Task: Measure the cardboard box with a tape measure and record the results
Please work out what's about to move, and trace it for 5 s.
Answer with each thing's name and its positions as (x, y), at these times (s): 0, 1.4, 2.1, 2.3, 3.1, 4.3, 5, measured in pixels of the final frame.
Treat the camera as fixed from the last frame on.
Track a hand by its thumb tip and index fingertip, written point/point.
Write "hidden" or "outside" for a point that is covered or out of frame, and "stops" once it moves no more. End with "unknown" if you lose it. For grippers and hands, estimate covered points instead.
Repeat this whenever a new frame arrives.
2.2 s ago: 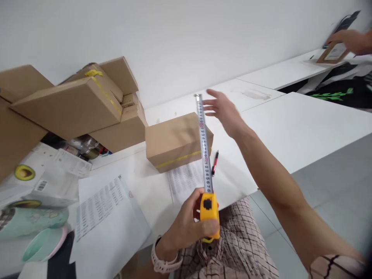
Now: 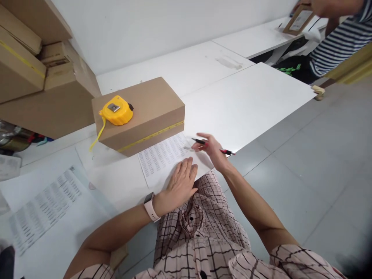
red and black pen: (213, 146) (206, 145) (205, 145) (206, 145) (206, 145) (206, 144) (206, 137)
right hand: (208, 136)/(198, 140) (190, 147)/(197, 152) (191, 148)/(198, 151) (191, 147)/(199, 151) (191, 147)/(199, 150) (192, 146)/(199, 150) (215, 131)/(206, 126)

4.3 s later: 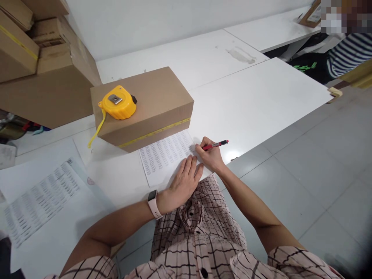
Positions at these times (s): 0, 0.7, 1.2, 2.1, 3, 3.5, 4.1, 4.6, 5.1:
yellow tape measure: (119, 104) (119, 104) (118, 101) (36, 112) (61, 116) (88, 162) (163, 148) (169, 153) (177, 154)
red and black pen: (213, 145) (214, 136) (213, 140) stops
left hand: (196, 180)/(201, 163) (197, 183)/(202, 166) (130, 106)/(116, 88) (22, 92)/(41, 97) (52, 101)/(68, 105) (74, 162)/(104, 139) (151, 134)/(166, 137) (160, 142)/(171, 142) (172, 141)/(179, 140)
right hand: (197, 145)/(205, 150) (222, 130)/(212, 124) (229, 126)/(223, 121) (195, 66)/(204, 70) (169, 81)/(178, 90) (167, 57)/(176, 70) (134, 62)/(135, 75) (133, 60)/(137, 78) (129, 59)/(134, 74)

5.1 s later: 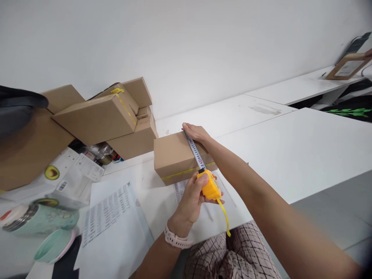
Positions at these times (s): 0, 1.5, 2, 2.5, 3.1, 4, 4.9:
yellow tape measure: (209, 186) (210, 196) (215, 196) (213, 193) (204, 195) (202, 209) (218, 262)
oblong cardboard box with yellow tape: (183, 156) (190, 141) (189, 141) (188, 141) (189, 142) (189, 145) (224, 147)
left hand: (208, 172)/(212, 174) (217, 196)/(210, 184) (221, 197)/(215, 188) (220, 195)/(213, 186) (209, 195)/(205, 188) (204, 209)/(201, 194) outside/(211, 231)
right hand: (183, 123)/(182, 129) (203, 116)/(201, 122) (196, 117)/(202, 123) (194, 117)/(201, 122) (195, 118)/(202, 123) (200, 117)/(203, 122) (250, 177)/(245, 173)

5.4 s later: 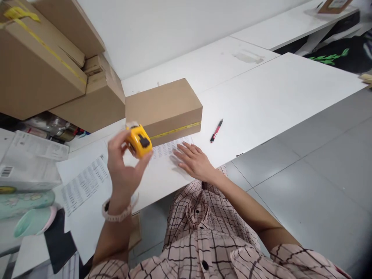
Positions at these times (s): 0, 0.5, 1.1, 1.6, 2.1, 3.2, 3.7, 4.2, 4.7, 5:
yellow tape measure: (139, 141) (162, 106) (187, 98) (171, 104) stops
red and black pen: (217, 130) (217, 130) (217, 130) (238, 120) (233, 123) hidden (188, 148) (163, 154) stops
left hand: (151, 153)/(131, 131) (179, 126)/(170, 105) (200, 121)/(197, 100) (204, 150)/(204, 136) (172, 145)/(164, 135) (171, 158)/(162, 144) (183, 184)/(184, 166) (184, 184)/(183, 167) (186, 184)/(180, 165) (187, 185)/(179, 165)
right hand: (179, 164)/(175, 153) (190, 162)/(184, 153) (237, 131)/(237, 128) (241, 129)/(238, 123) (244, 117)/(249, 116) unknown

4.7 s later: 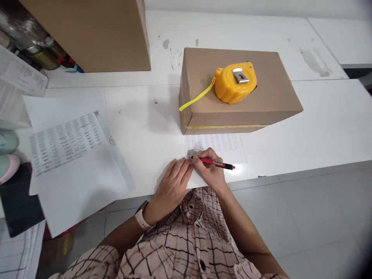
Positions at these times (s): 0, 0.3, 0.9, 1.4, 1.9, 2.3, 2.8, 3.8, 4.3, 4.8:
red and black pen: (213, 162) (213, 162) (213, 162) (213, 162) (214, 161) (215, 161) (215, 161) (217, 161) (276, 155) (298, 172)
left hand: (196, 187)/(195, 163) (196, 187)/(195, 163) (194, 186)/(193, 163) (195, 187)/(193, 164) (196, 188)/(194, 164) (197, 189)/(195, 163) (197, 188)/(194, 164) (196, 189)/(193, 165) (191, 182)/(194, 166) (238, 102)/(243, 48)
right hand: (193, 156)/(199, 162) (194, 156)/(200, 163) (194, 156)/(201, 163) (195, 156)/(201, 162) (196, 155)/(202, 162) (196, 157)/(203, 162) (196, 156)/(203, 162) (197, 155)/(204, 161) (256, 146)/(252, 138) (263, 146)/(260, 132)

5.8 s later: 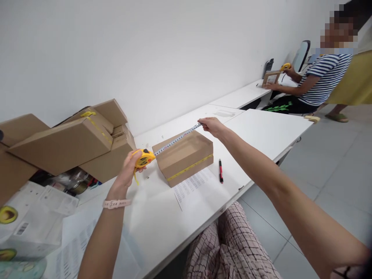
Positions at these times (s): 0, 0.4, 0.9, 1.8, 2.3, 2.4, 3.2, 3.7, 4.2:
yellow tape measure: (144, 158) (139, 163) (146, 160) (195, 177) (201, 174) (202, 175) (179, 186) (152, 174) (182, 180)
oblong cardboard box with yellow tape: (184, 157) (184, 157) (184, 157) (184, 157) (184, 157) (184, 157) (184, 157) (182, 153) (178, 146)
left hand: (144, 151)/(143, 152) (139, 154)/(140, 157) (145, 151)/(146, 156) (191, 166)/(196, 170) (197, 160)/(201, 165) (198, 160)/(202, 165) (185, 182)/(175, 173) (155, 169)/(150, 166) (180, 175)/(172, 167)
right hand: (198, 122)/(200, 123) (198, 134)/(201, 135) (196, 134)/(201, 139) (178, 123)/(175, 128) (175, 128)/(173, 136) (175, 130)/(174, 138) (202, 115)/(193, 120) (197, 132)/(200, 127) (187, 123)/(185, 128)

